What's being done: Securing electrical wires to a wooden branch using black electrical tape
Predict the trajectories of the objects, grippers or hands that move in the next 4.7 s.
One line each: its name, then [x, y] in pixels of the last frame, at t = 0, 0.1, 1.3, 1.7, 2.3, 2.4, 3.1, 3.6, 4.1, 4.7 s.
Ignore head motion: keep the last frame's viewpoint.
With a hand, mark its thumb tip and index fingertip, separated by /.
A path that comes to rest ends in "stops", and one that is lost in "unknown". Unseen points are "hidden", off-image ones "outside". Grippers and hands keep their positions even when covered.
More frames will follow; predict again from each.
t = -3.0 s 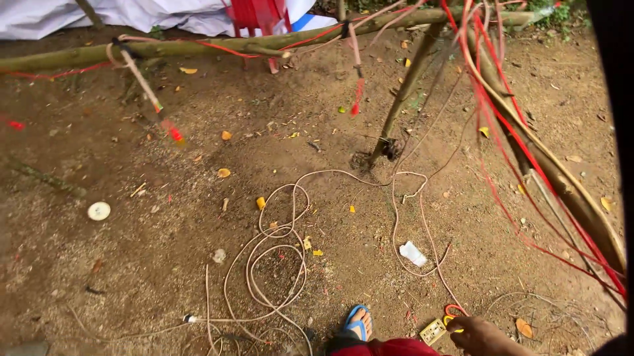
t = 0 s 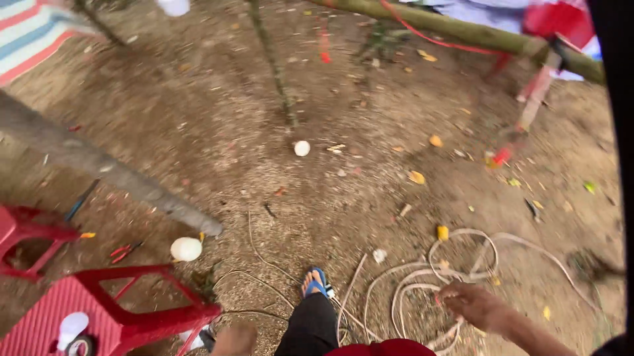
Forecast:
red wire with small bulb socket: [325, 35] [325, 35] [325, 35] [254, 56] [249, 44] [252, 48] [256, 59] [256, 59] [257, 68] [258, 72]
right hand: [441, 292]/[434, 291] [432, 263]/[428, 265] [313, 30]/[307, 34] [295, 25]/[292, 32] [277, 26]/[276, 33] [278, 25]/[277, 33] [288, 32]/[287, 40] [295, 33]/[294, 41] [309, 38]/[310, 46] [308, 44]/[307, 50]

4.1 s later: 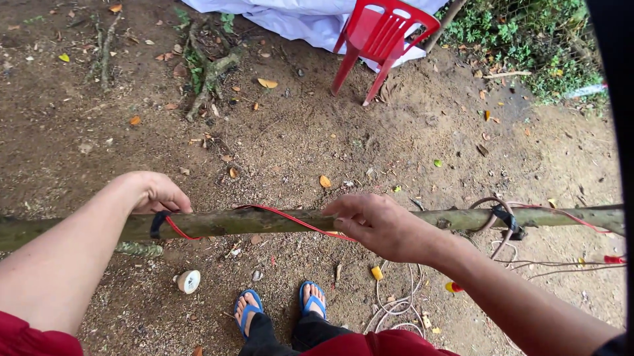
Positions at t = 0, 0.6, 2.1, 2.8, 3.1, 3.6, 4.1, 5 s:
red wire with small bulb socket: [178, 228] [179, 228] [125, 210] [76, 238] [79, 277] [67, 300] [63, 300] [108, 273]
strip of black electrical tape: [158, 222] [158, 222] [158, 222] [158, 222] [158, 222] [158, 222] [160, 235] [164, 250]
left hand: [193, 213]/[186, 208] [177, 189]/[172, 190] [107, 190]/[95, 181] [78, 231]/[57, 233] [65, 283]/[48, 283] [69, 299]/[56, 296] [75, 299]/[63, 296] [108, 274]/[109, 263]
right hand: [335, 220]/[325, 216] [326, 221]/[317, 219] [311, 223]/[302, 222] [301, 226]/[288, 224] [278, 221]/[265, 217] [182, 237]/[168, 214] [166, 234]/[153, 214] [174, 258]/[167, 255]

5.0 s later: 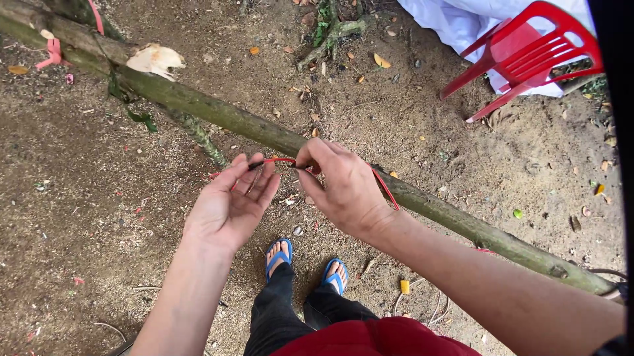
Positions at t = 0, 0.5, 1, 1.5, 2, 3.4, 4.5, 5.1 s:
red wire with small bulb socket: [272, 160] [271, 169] [271, 165] [270, 161] [275, 156] [324, 145] [264, 149] [321, 145]
strip of black electrical tape: [300, 165] [287, 179] [285, 177] [281, 169] [283, 163] [285, 158] [321, 117] [351, 176]
left hand: [244, 164]/[242, 156] [265, 161]/[263, 157] [278, 173]/[258, 159] [271, 170]/[250, 155] [277, 163]/[255, 150] [268, 147]/[272, 148] [249, 150]/[251, 148] [283, 160]/[286, 162]
right hand: [303, 176]/[301, 171] [293, 188]/[295, 182] [314, 177]/[293, 173] [352, 156]/[358, 173] [346, 148]/[338, 147] [308, 127]/[309, 127] [345, 115]/[340, 111] [387, 181]/[374, 170]

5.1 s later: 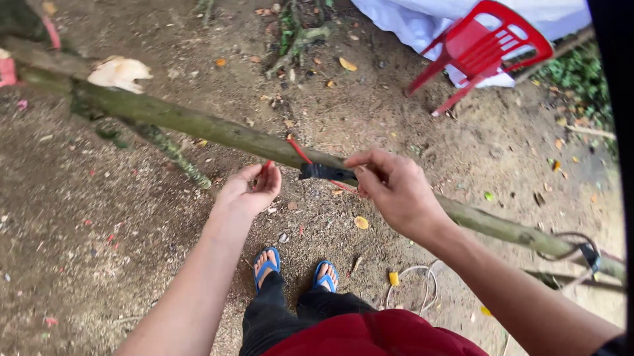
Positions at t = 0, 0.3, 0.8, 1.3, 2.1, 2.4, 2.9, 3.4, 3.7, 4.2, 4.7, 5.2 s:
red wire with small bulb socket: [295, 148] [292, 149] [298, 149] [273, 170] [252, 150] [247, 143] [249, 115] [259, 123] [235, 155] [247, 169] [267, 180] [285, 183]
strip of black electrical tape: [327, 173] [361, 252] outside outside outside outside outside outside outside outside outside outside
left hand: [259, 167]/[263, 168] [260, 161]/[264, 162] [272, 185]/[271, 183] [263, 193]/[263, 198] [241, 170]/[241, 168] [241, 154]/[243, 156] [203, 124]/[213, 132] [214, 140]/[219, 141] [225, 170]/[229, 171] [223, 193]/[229, 190] [252, 203]/[250, 172] [288, 153]/[297, 147]
right hand: [361, 174]/[348, 165] [393, 255]/[381, 243] outside outside outside outside outside outside outside outside outside outside

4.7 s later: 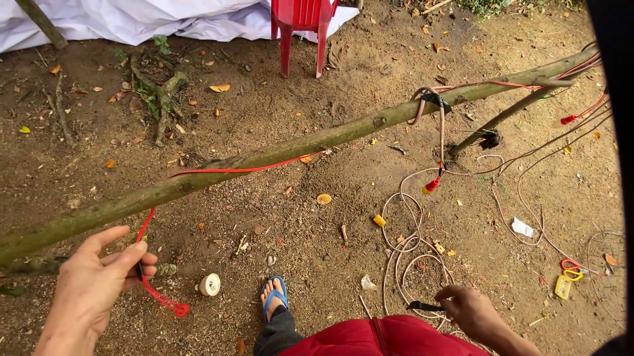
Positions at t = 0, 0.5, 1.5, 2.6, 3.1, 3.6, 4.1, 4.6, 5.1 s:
red wire with small bulb socket: [146, 225] [155, 215] [166, 159] [144, 170] [143, 197] [138, 175] [143, 179] [142, 179] [158, 191]
strip of black electrical tape: [426, 307] [422, 301] [410, 296] [405, 281] [297, 199] [247, 176] [242, 180] [237, 184] [221, 214]
left hand: [141, 252]/[128, 230] [137, 193]/[144, 184] [116, 150]/[119, 169] [136, 236]/[135, 225] [159, 220]/[150, 213] [173, 195]/[155, 178] [180, 193]/[183, 186] [182, 190]/[183, 196] [184, 209]/[185, 216]
right hand: [443, 302]/[435, 302] [439, 297]/[432, 296] [425, 291]/[419, 290] [417, 274]/[410, 276] [312, 185]/[302, 186] [251, 167]/[249, 156] [242, 160]/[245, 155] [243, 170]/[236, 164] [201, 198]/[193, 195]

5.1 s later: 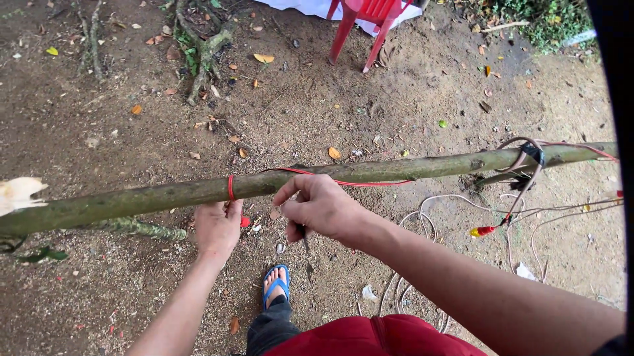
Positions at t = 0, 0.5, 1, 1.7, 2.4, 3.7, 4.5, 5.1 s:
strip of black electrical tape: [303, 235] [306, 253] [365, 271] [465, 340] outside outside outside outside
left hand: [240, 203]/[239, 209] [242, 204]/[240, 221] [248, 204]/[245, 207] [233, 194]/[229, 188] outside/[438, 341] outside outside outside
right hand: [287, 213]/[276, 206] [286, 221]/[276, 204] [349, 239]/[338, 228] [455, 305]/[446, 298] [444, 343]/[430, 331] outside outside outside

